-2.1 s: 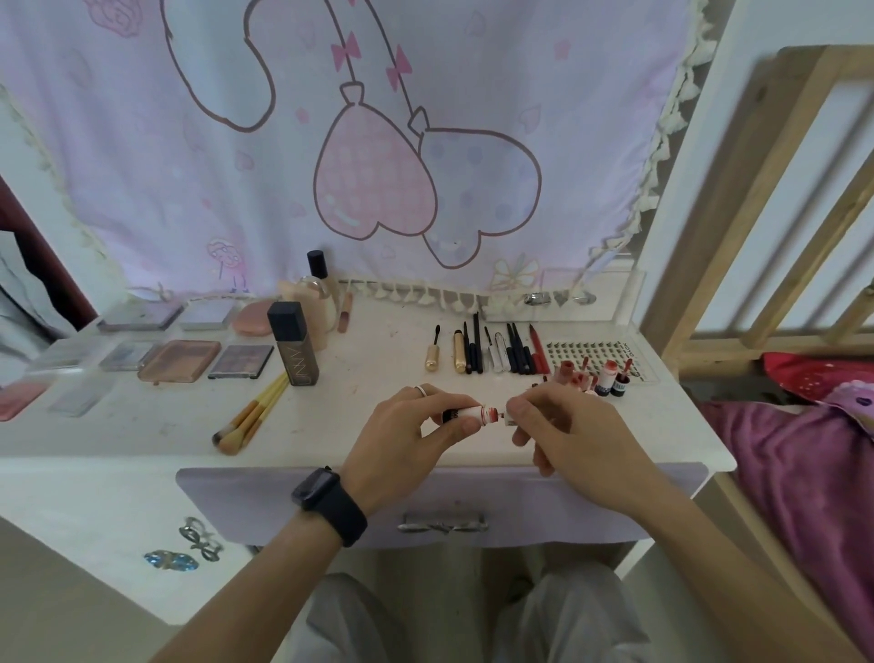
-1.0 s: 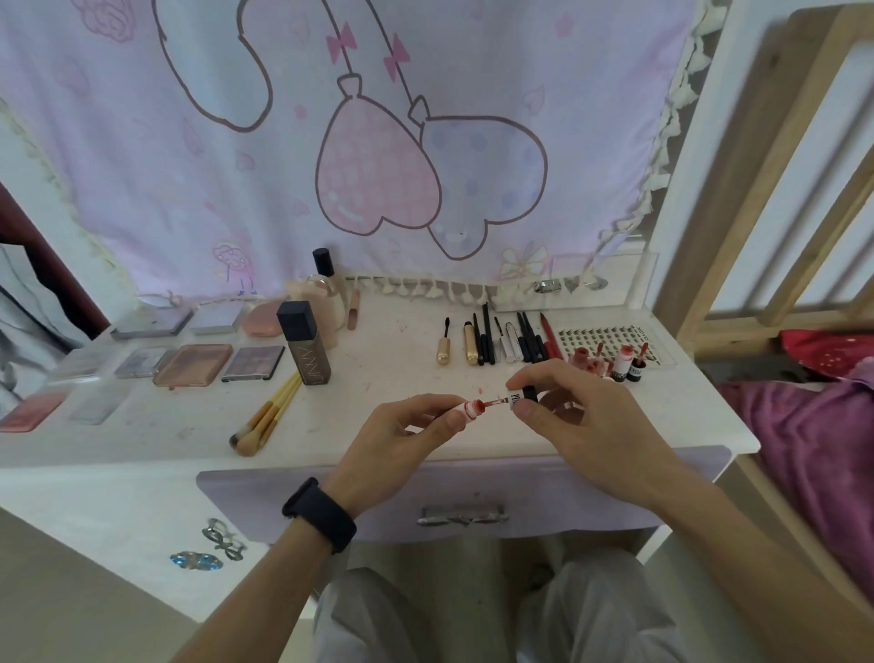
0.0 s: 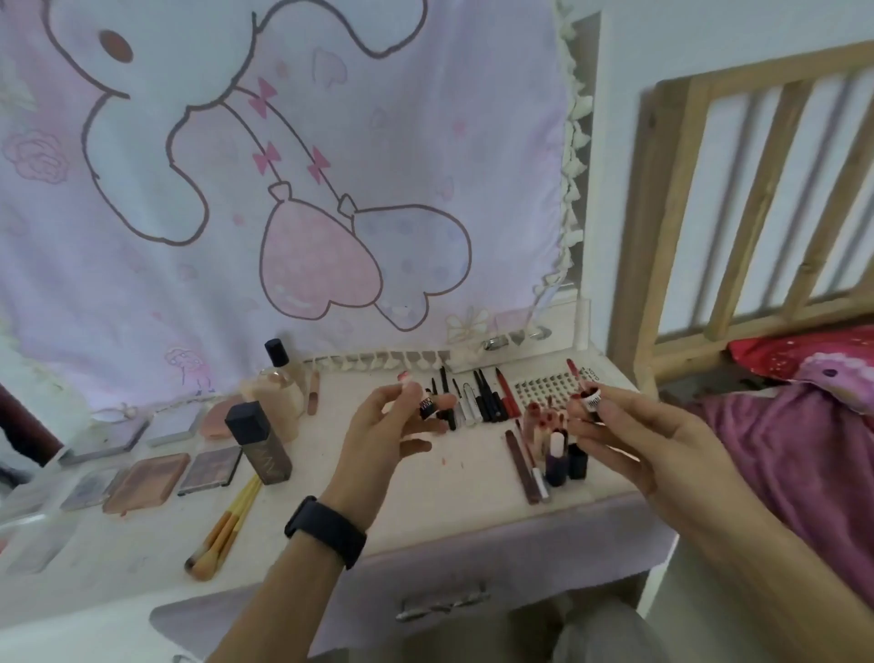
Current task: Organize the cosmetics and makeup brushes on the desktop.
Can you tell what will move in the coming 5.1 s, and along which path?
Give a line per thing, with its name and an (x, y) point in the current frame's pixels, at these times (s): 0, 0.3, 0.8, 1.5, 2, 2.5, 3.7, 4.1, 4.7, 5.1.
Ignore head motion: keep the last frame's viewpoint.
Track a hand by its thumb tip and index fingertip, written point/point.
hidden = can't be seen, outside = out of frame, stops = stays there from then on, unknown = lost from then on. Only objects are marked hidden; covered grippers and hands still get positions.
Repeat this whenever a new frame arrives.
small white lip tint bottle: (418, 396) (507, 344) (605, 402) (592, 429) stops
black lip tint cap with red applicator: (590, 398) (680, 409) (644, 417) (606, 429) stops
slim pink lip gloss tube: (314, 390) (314, 390) (314, 390) (314, 390) (314, 390) (314, 390) (314, 390) (325, 392) (345, 396) (342, 451)
lip gloss wand with mauve handle: hidden hidden hidden hidden hidden hidden hidden hidden (372, 426) (382, 454)
left hand: (414, 384)/(425, 393) (516, 334)/(510, 341) (616, 401)/(596, 396) (610, 422)/(579, 409) (607, 423)/(576, 406) (503, 359)/(500, 358) (355, 413)/(345, 404) (341, 411)/(331, 397) (365, 416)/(316, 372) (349, 450)/(328, 440)
right hand: (604, 409)/(587, 393) (689, 412)/(665, 409) (639, 423)/(644, 415) (603, 423)/(607, 419) (601, 426)/(603, 423) (632, 422)/(623, 403) (408, 496)/(403, 478) (409, 497)/(405, 480) (406, 492)/(401, 473) (401, 486)/(406, 464)

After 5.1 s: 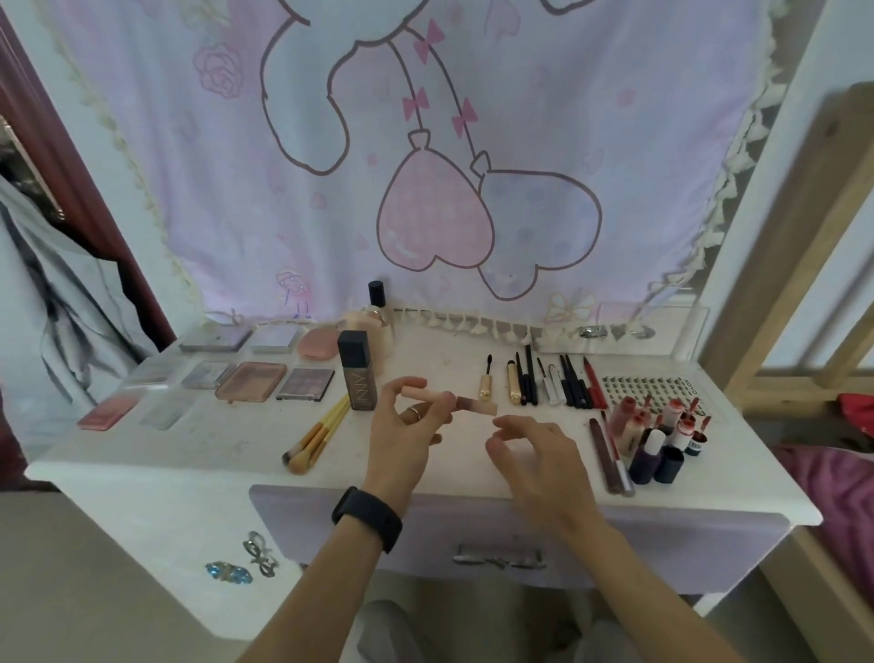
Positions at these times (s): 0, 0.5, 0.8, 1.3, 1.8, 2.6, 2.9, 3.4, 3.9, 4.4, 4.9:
slim pink lip gloss tube: (430, 396) (471, 420) (476, 429) (473, 437) (482, 438) (491, 447) (495, 451) (482, 453) (483, 455) (469, 454) (445, 423)
lip gloss wand with mauve handle: (477, 406) (498, 416) (499, 425) (493, 428) (522, 433) (551, 452) (554, 456) (550, 459) (546, 462) (552, 446) (576, 423)
left hand: (449, 394)/(427, 381) (475, 416)/(477, 416) (478, 410)/(490, 429) (478, 418)/(472, 458) (490, 441)/(495, 435) (501, 446)/(511, 440) (505, 449)/(515, 443) (482, 451)/(496, 447) (483, 451)/(494, 450) (464, 443)/(485, 462) (449, 422)/(461, 425)
right hand: (492, 439)/(492, 422) (504, 395)/(478, 416) (510, 399)/(480, 420) (496, 398)/(484, 441) (531, 401)/(524, 453) (539, 451)/(544, 427) (551, 456)/(551, 449) (547, 466)/(550, 441) (550, 445)/(545, 455) (565, 439)/(558, 437) (601, 440)/(586, 420)

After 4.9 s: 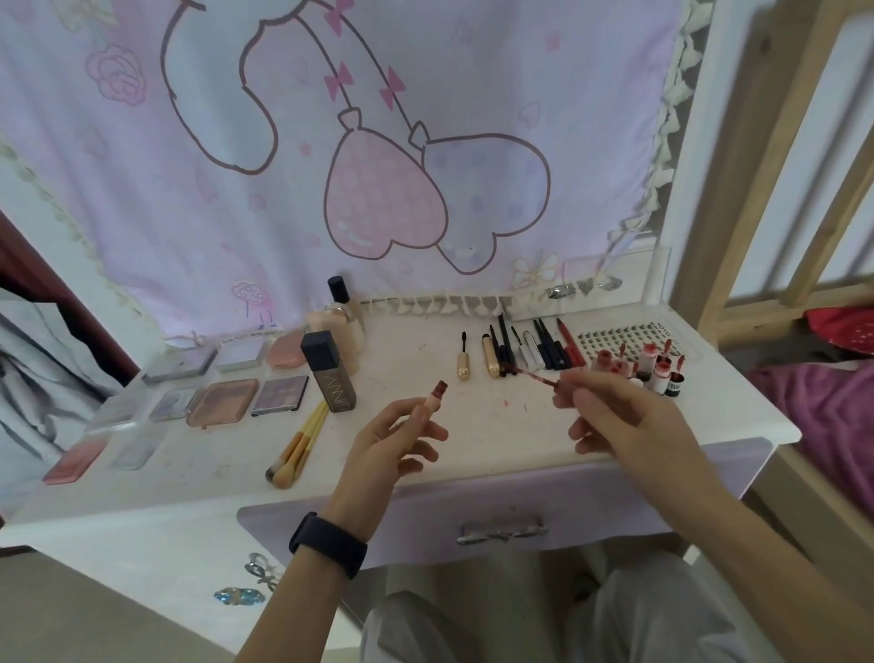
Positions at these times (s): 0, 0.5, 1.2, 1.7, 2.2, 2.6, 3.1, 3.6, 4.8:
slim pink lip gloss tube: (426, 409) (507, 419) (520, 426) (538, 420) (560, 419) (563, 419) stops
lip gloss wand with mauve handle: (553, 385) (581, 424) (542, 414) (552, 424) (577, 420) stops
left hand: (426, 408)/(440, 409) (510, 397)/(507, 405) (526, 403)/(514, 433) (555, 412)/(534, 433) (586, 409)/(558, 430) (587, 411)/(562, 433) (592, 412)/(562, 437) (571, 402)/(552, 417) (351, 375)/(318, 375)
right hand: (579, 398)/(562, 381) (597, 440)/(588, 440) (539, 415)/(550, 425) (629, 455)/(633, 443) (700, 432)/(711, 405) (703, 433)/(713, 402) (704, 432)/(713, 402) (700, 435)/(705, 405) (440, 439)/(431, 410)

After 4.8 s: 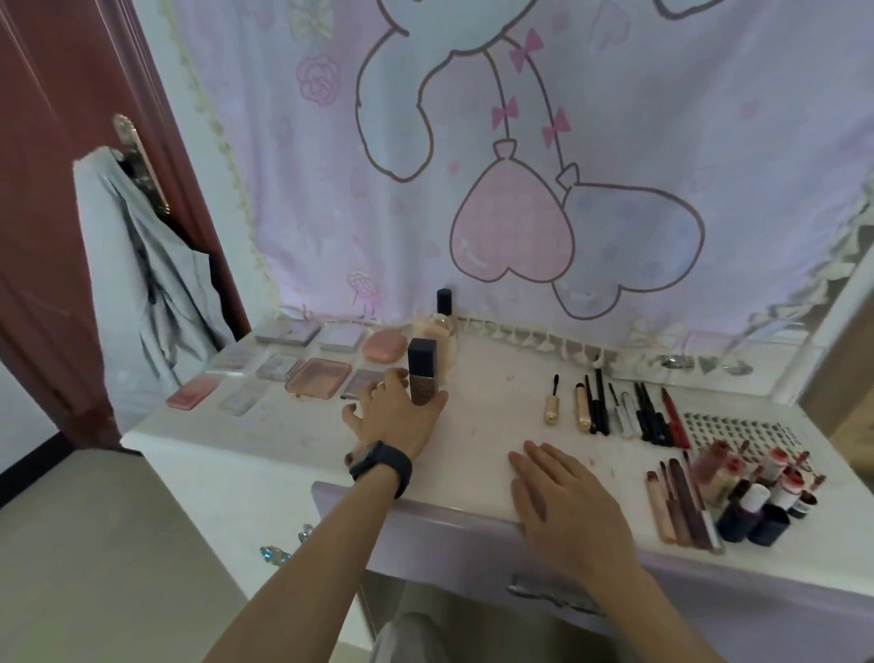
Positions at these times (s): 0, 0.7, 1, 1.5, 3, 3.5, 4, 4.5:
brown NARS foundation bottle: (423, 384) (493, 434) (506, 451) (503, 456) (509, 341) stops
square black foundation cap: (422, 355) (538, 425) (546, 439) (568, 440) (559, 407) (537, 350) stops
left hand: (444, 388)/(412, 379) (510, 452)/(503, 409) (526, 465)/(513, 434) (523, 469)/(509, 435) (520, 357)/(503, 335) (511, 355)/(502, 338) (502, 356)/(497, 339) (505, 361)/(495, 336)
right hand: (521, 480)/(512, 446) (570, 420)/(553, 413) (548, 423)/(544, 447) (573, 426)/(560, 436) (558, 414)/(570, 391) (535, 353)/(540, 333) (539, 358)/(544, 342) (538, 360)/(546, 340)

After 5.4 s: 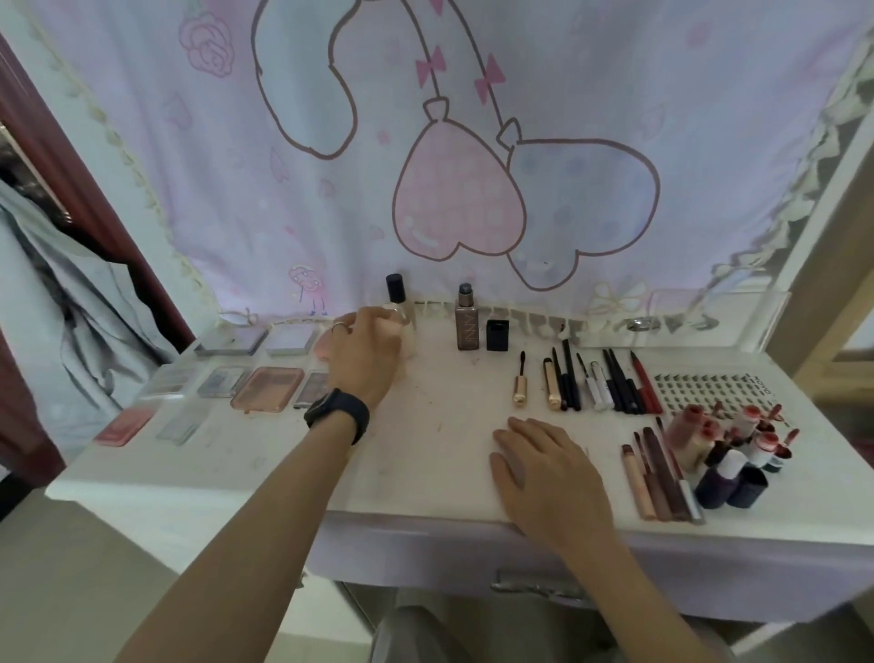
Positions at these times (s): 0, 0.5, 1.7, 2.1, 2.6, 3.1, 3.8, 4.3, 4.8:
peach squeeze tube: (391, 332) (471, 407) (480, 449) (479, 448) (467, 400) (472, 388) stops
peach tube cap: (468, 395) (519, 411) (527, 426) (531, 431) (540, 424) (536, 432) (496, 360) (501, 376) (499, 376)
left hand: (394, 337)/(393, 317) (448, 392)/(436, 388) (487, 429)/(488, 435) (487, 426)/(486, 436) (462, 380)/(456, 384) (466, 364)/(454, 358) (464, 377)/(454, 353) stops
right hand: (499, 454)/(500, 440) (518, 427)/(522, 406) (528, 426)/(518, 410) (526, 437)/(522, 426) (532, 434)/(537, 411) (527, 434)/(542, 424) (490, 360)/(499, 354) (500, 370)/(510, 363) (505, 373)/(509, 362)

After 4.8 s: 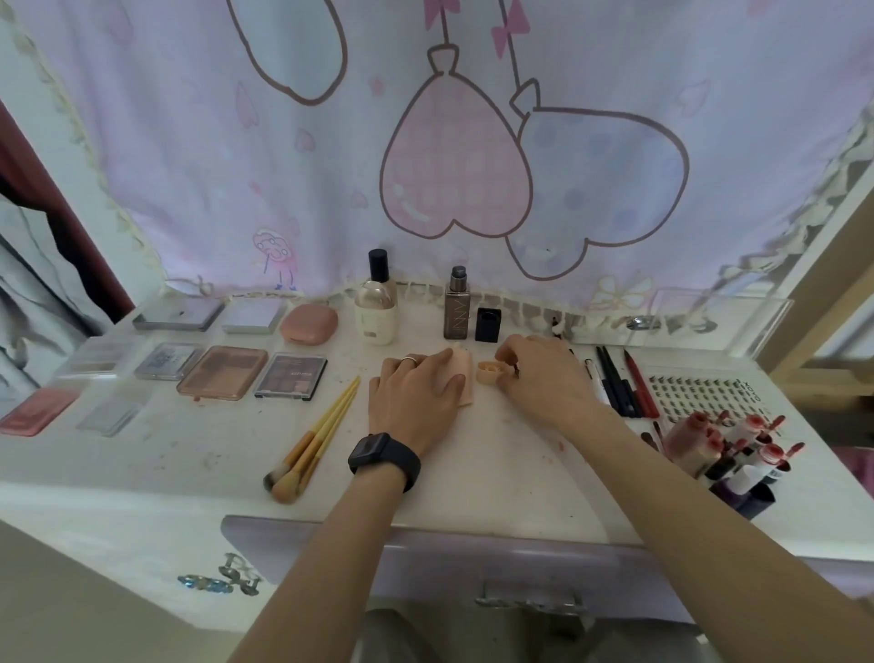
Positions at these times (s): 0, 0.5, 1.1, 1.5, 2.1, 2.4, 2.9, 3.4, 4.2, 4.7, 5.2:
rounded cream bottle with clear cap: (376, 317) (376, 317) (376, 317) (376, 317) (376, 317) (376, 317) (376, 317) (361, 300) (517, 435) (501, 448) (489, 450)
left hand: (456, 371)/(444, 343) (456, 372)/(444, 343) (456, 372)/(444, 344) (456, 370)/(444, 342) (451, 367)/(440, 341) (424, 356)/(420, 329) (391, 329)/(348, 277) (382, 289)/(359, 278) (542, 475)/(530, 415) (520, 443)/(503, 439) (490, 410)/(495, 430)
right hand: (499, 367)/(502, 355) (527, 370)/(537, 370) (496, 367)/(505, 345) (495, 367)/(495, 357) (496, 370)/(496, 347) (508, 443)/(505, 417) (514, 469)/(511, 445) (516, 465)/(512, 440) (557, 412)/(534, 433) (544, 425)/(527, 439) (533, 447)/(527, 431)

